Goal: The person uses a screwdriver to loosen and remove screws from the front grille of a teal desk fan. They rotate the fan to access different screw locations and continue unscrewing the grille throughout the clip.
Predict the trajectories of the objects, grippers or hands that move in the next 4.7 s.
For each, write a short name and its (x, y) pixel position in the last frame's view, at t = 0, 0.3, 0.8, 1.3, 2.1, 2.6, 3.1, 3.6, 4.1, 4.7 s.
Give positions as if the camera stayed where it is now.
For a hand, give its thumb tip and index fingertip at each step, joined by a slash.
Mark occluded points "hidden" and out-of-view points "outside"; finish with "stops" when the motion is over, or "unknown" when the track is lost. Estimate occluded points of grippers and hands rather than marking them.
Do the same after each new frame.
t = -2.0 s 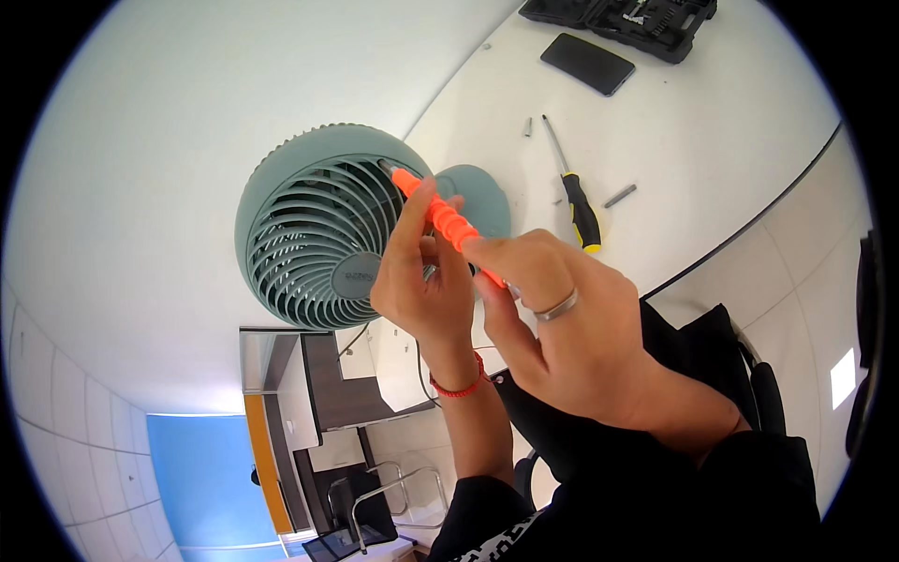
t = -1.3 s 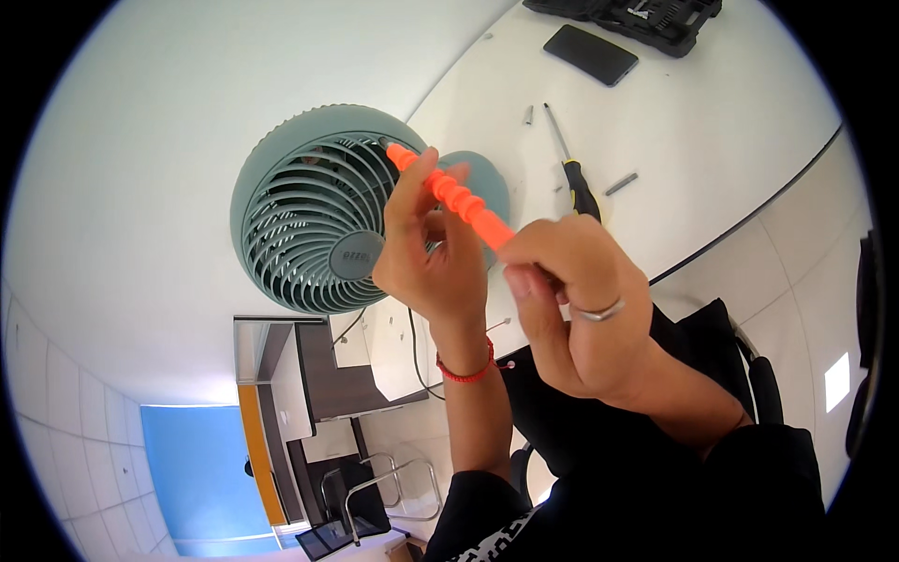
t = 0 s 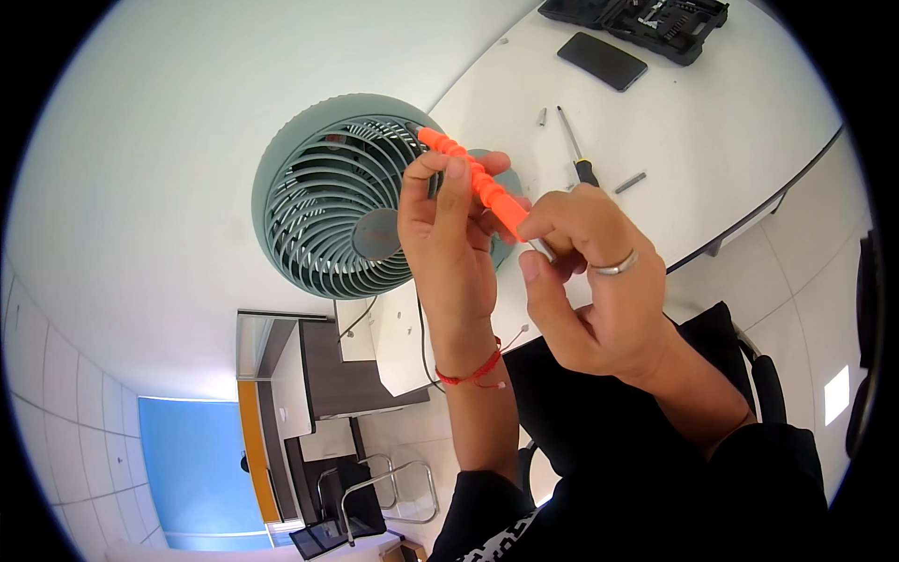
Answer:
orange flexible screwdriver extension: (480, 183) (475, 181) (490, 180) (484, 172) (502, 168) (500, 169) (497, 169) (484, 170) (479, 179) (488, 190)
left hand: (449, 164)/(455, 151) (428, 174)/(447, 156) (453, 168)/(476, 157) (442, 157)/(475, 140) (459, 158)/(489, 148) (452, 176)/(470, 151) (457, 176)/(469, 143) (447, 178)/(452, 132) (416, 137)/(429, 118) (424, 141)/(425, 124)
right hand: (536, 248)/(529, 224) (534, 254)/(531, 230) (559, 241)/(557, 201) (557, 243)/(555, 217) (575, 225)/(577, 199) (579, 239)/(562, 236) (561, 258)/(556, 242) (542, 254)/(543, 222) (575, 249)/(558, 238) (589, 266)/(580, 256)

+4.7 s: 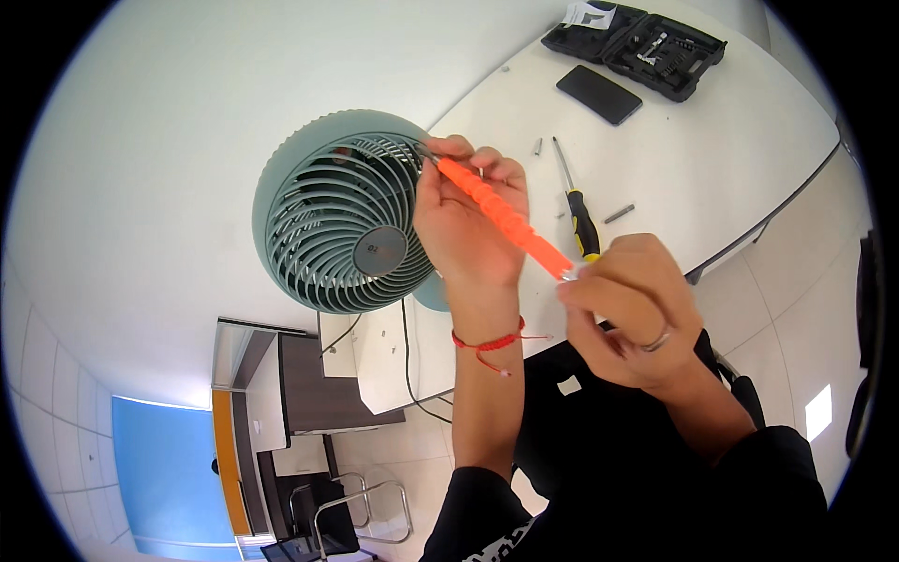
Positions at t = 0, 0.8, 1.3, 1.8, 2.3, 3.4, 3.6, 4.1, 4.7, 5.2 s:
orange flexible screwdriver extension: (499, 212) (667, 181) (716, 151) (725, 144) (737, 136) stops
black and yellow screwdriver: (577, 207) (577, 207) (572, 200) (548, 209) (531, 236) (496, 210) (497, 209) (468, 198) (494, 199) (490, 189)
left hand: (431, 159)/(435, 143) (620, 176)/(609, 155) (603, 230)/(590, 208) (566, 232)/(572, 194) (594, 273)/(548, 224) (478, 242)/(471, 204) (478, 245)/(470, 208) (427, 220)/(418, 191) (467, 217)/(472, 178) (516, 219)/(481, 165)
right hand: (582, 288)/(576, 278) (710, 240)/(711, 239) (747, 200)/(747, 188) (735, 199)/(760, 163) (596, 339)/(621, 273) (531, 314)/(518, 263) (524, 313)/(518, 258) (525, 296)/(501, 239) (523, 275)/(526, 215) (580, 230)/(578, 182)

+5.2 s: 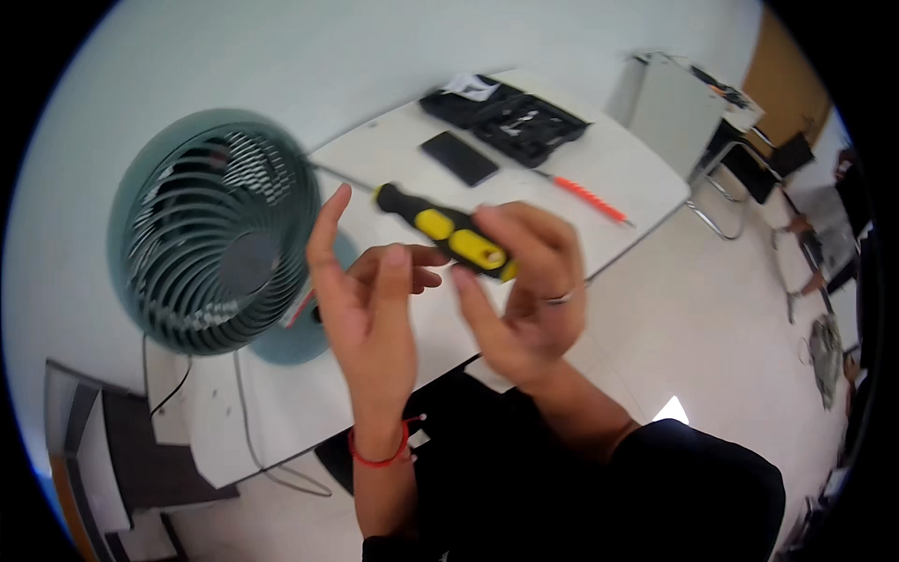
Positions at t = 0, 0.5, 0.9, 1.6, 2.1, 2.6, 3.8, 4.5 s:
black and yellow screwdriver: (407, 208) (390, 225) (386, 245) (375, 267) (376, 266) (378, 276) (371, 278) (369, 270)
left hand: (402, 253)/(368, 197) (268, 260)/(219, 215) (250, 263)/(208, 222) (233, 275)/(200, 238) (227, 273)/(200, 235) (222, 271)/(193, 235) stops
right hand: (461, 266)/(486, 213) (410, 273)/(441, 210) (406, 303)/(414, 275) (376, 380)/(402, 295) (392, 352)/(407, 318) (402, 362)/(429, 371) (371, 369)/(393, 351) (393, 348)/(417, 352)

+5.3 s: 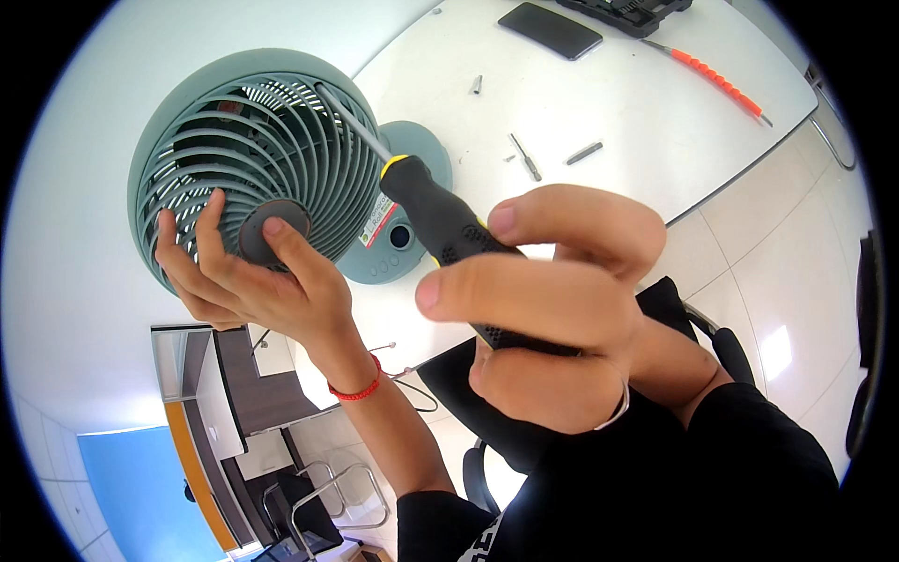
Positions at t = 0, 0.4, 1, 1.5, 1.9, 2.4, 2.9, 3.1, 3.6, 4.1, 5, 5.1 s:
black and yellow screwdriver: (421, 197) (430, 191) (437, 187) (453, 190) (415, 197) (409, 197) (407, 198) (430, 174) (442, 146) (441, 82) (448, 79) (452, 81)
left hand: (259, 219)/(219, 196) (260, 220)/(219, 201) (259, 216)/(217, 197) (255, 223)/(208, 201) (249, 218)/(206, 196) (253, 219)/(205, 201) (251, 220)/(202, 206) (253, 218)/(205, 203) (270, 205)/(216, 177) (289, 178)/(238, 147) (300, 176)/(257, 144) (312, 169)/(264, 135)
right hand: (449, 321)/(484, 360) (446, 347)/(481, 314) (476, 298)/(496, 310) (473, 323)/(549, 320) (423, 329)/(458, 321) (422, 362)/(448, 326) (449, 334)/(443, 343) (460, 300)/(464, 254) (470, 231)/(503, 132) (476, 105)/(513, 66) (510, 128)/(508, 51) (508, 119)/(515, 39)

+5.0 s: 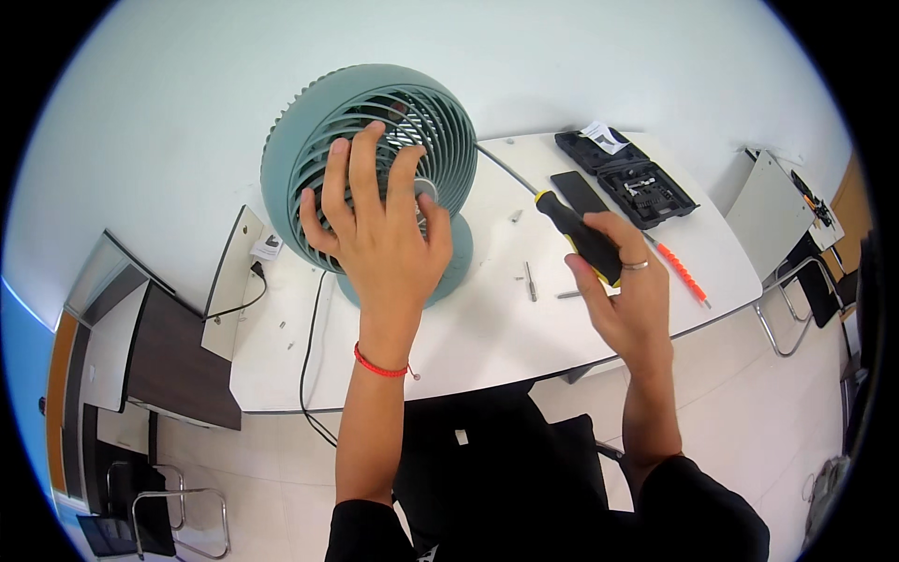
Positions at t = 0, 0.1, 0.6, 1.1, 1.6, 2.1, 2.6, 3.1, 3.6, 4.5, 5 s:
black and yellow screwdriver: (556, 214) (556, 215) (563, 198) (571, 207) (569, 201) (570, 200) (571, 203) (573, 206) (574, 207) (565, 210) (576, 218)
left hand: (418, 204)/(417, 162) (431, 206)/(428, 161) (561, 241)/(588, 203) (567, 223)/(582, 202) (572, 226)/(586, 202) (576, 220)/(585, 206) (570, 219)/(581, 203) (564, 219)/(575, 202) (564, 213)/(571, 198) (549, 216)/(561, 199) (568, 227)/(580, 204)
right hand: (571, 256)/(594, 218) (571, 250)/(599, 213) (593, 241)/(636, 191) (600, 246)/(633, 205) (607, 250)/(614, 214) (608, 253)/(627, 221) (597, 267)/(629, 220) (600, 253)/(631, 211) (589, 258)/(621, 214) (616, 240)/(614, 226) (594, 268)/(624, 219)

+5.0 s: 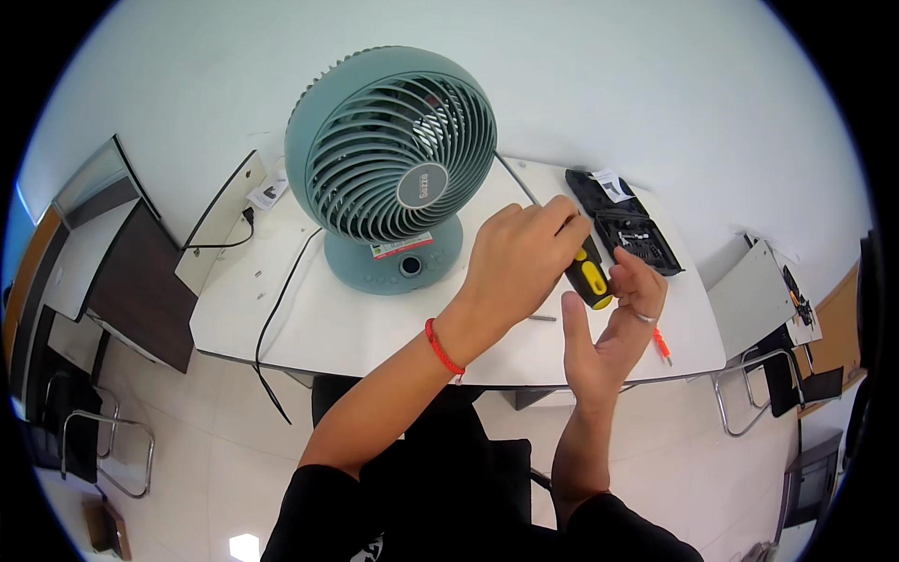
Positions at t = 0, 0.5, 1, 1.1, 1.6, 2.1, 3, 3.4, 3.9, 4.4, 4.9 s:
black and yellow screwdriver: (569, 243) (569, 243) (565, 243) (560, 247) (559, 245) (555, 247) (548, 253) (544, 258) (551, 270) (530, 285) (526, 255)
teal desk fan: (392, 164) (392, 164) (392, 164) (392, 164) (392, 164) (392, 164) (392, 164) (392, 164) (392, 164) (392, 164) (407, 155)
left hand: (559, 250)/(577, 232) (556, 246)/(575, 229) (547, 247)/(567, 230) (543, 248)/(563, 233) (542, 247)/(561, 232) (539, 243)/(559, 225) (534, 240)/(556, 226) (529, 250)/(555, 233) (538, 259)/(564, 244) (438, 215)/(464, 185) (406, 184)/(404, 139)
right hand: (574, 292)/(613, 254) (580, 290)/(618, 254) (581, 289)/(607, 250) (576, 292)/(618, 251) (569, 292)/(608, 255) (563, 293)/(604, 256) (531, 305)/(610, 258) (539, 298)/(575, 283) (551, 309)/(589, 281) (530, 330)/(553, 303) (521, 304)/(545, 277)

